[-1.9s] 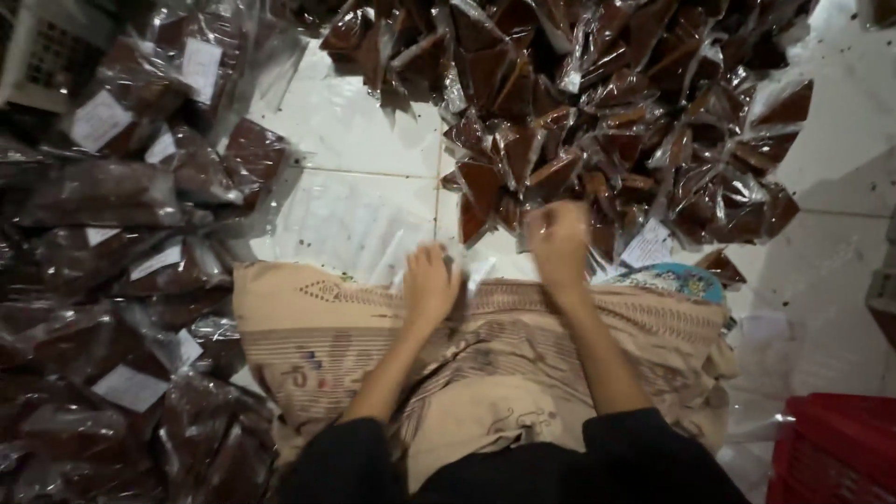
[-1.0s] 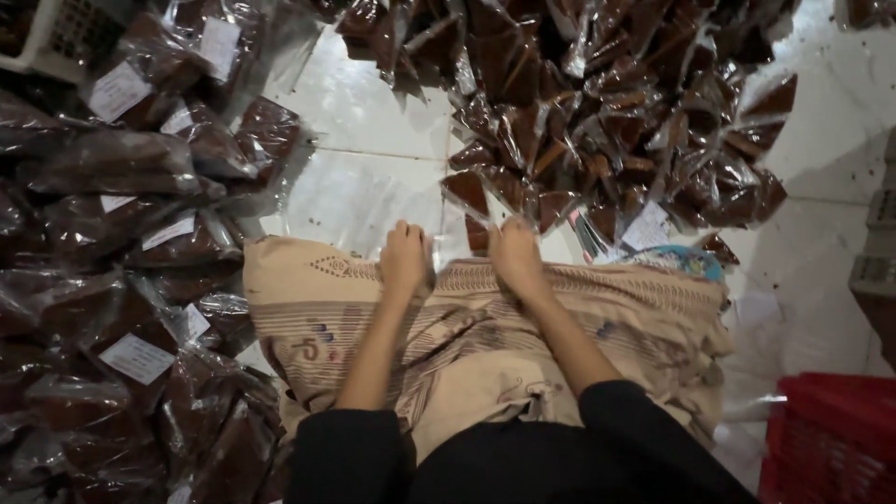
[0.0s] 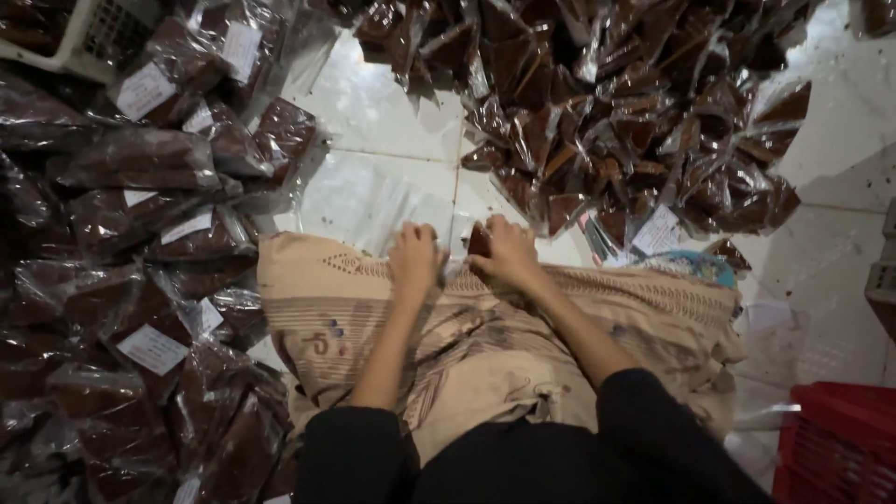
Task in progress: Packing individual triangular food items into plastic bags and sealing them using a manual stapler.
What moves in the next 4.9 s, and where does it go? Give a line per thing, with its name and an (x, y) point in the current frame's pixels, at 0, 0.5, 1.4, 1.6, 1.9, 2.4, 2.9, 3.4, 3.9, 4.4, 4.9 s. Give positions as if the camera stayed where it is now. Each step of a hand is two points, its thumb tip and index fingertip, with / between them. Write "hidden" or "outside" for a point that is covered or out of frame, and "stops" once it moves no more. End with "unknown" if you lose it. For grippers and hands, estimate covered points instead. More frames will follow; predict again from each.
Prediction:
wrapped brown triangular food piece: (479, 241) (487, 244) (438, 230) (441, 236) (441, 236) hidden hidden hidden hidden hidden hidden
wrapped brown triangular food piece: hidden hidden (510, 182) (521, 187) (509, 201) (441, 248) (445, 273) (449, 248) (458, 246) (457, 245) (460, 256)
wrapped brown triangular food piece: hidden hidden (536, 191) (560, 208) (554, 229) (506, 234) (495, 241) (479, 242) (513, 250) hidden hidden
left hand: (445, 243)/(432, 233) (441, 259)/(433, 251) (496, 236)/(487, 229) (513, 209)/(529, 192) (500, 214)/(507, 188) (452, 266)/(430, 230) (470, 263)/(440, 216) (469, 244)/(446, 219) (466, 280)/(459, 217) (457, 265)/(454, 212) (464, 274)/(463, 221)
right hand: (474, 258)/(491, 228) (476, 258)/(491, 221) (523, 206)/(540, 177) (562, 212)/(576, 204) (551, 237)/(559, 217) (493, 251)/(491, 224) (486, 256)/(501, 232) (456, 261)/(475, 224) (507, 259)/(510, 235) (479, 257)/(478, 242) (473, 258)/(469, 246)

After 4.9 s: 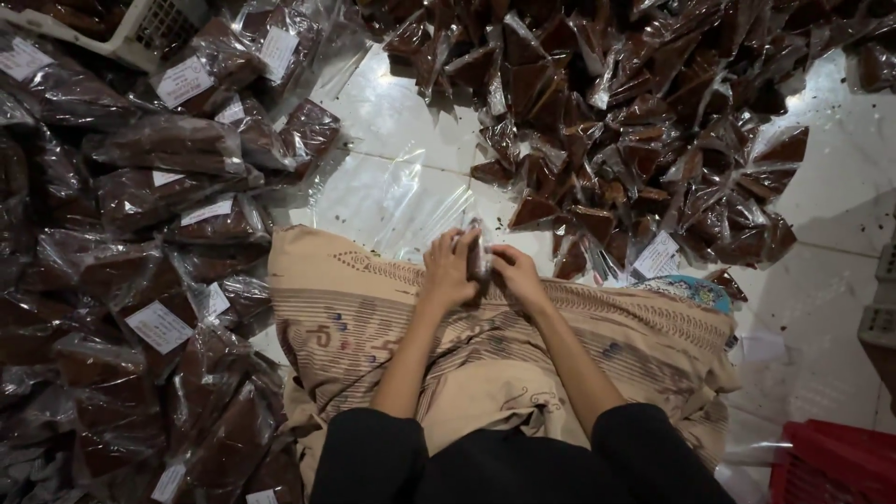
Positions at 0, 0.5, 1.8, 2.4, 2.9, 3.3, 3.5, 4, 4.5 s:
wrapped brown triangular food piece: (476, 258) (469, 237) (491, 233) (451, 205) (472, 188) stops
wrapped brown triangular food piece: (571, 259) (577, 246) (501, 255) hidden hidden hidden hidden hidden hidden
wrapped brown triangular food piece: hidden hidden (538, 166) (538, 166) (541, 151) (528, 179) (503, 232) (478, 268) (482, 263)
wrapped brown triangular food piece: hidden hidden (582, 223) (582, 223) (576, 211) (598, 213) (534, 208) (494, 260) (533, 234)
clear plastic bag: (416, 207) (416, 207) (416, 207) (426, 198) (437, 182) stops
left hand: (475, 278)/(479, 226) (517, 260)/(497, 217) (505, 292)/(498, 232) (451, 245)/(455, 237) (552, 179)/(545, 141) (526, 198)/(500, 195) (518, 252)/(508, 233) (471, 259)/(470, 256) (469, 258)/(465, 242)
right hand: (486, 262)/(483, 250) (563, 257)/(583, 252) (492, 273)/(503, 240) (495, 266)/(489, 249) (555, 230)/(568, 215) (576, 211)/(586, 209) (519, 212)/(526, 197) (489, 286)/(480, 253) (523, 254)/(534, 222)

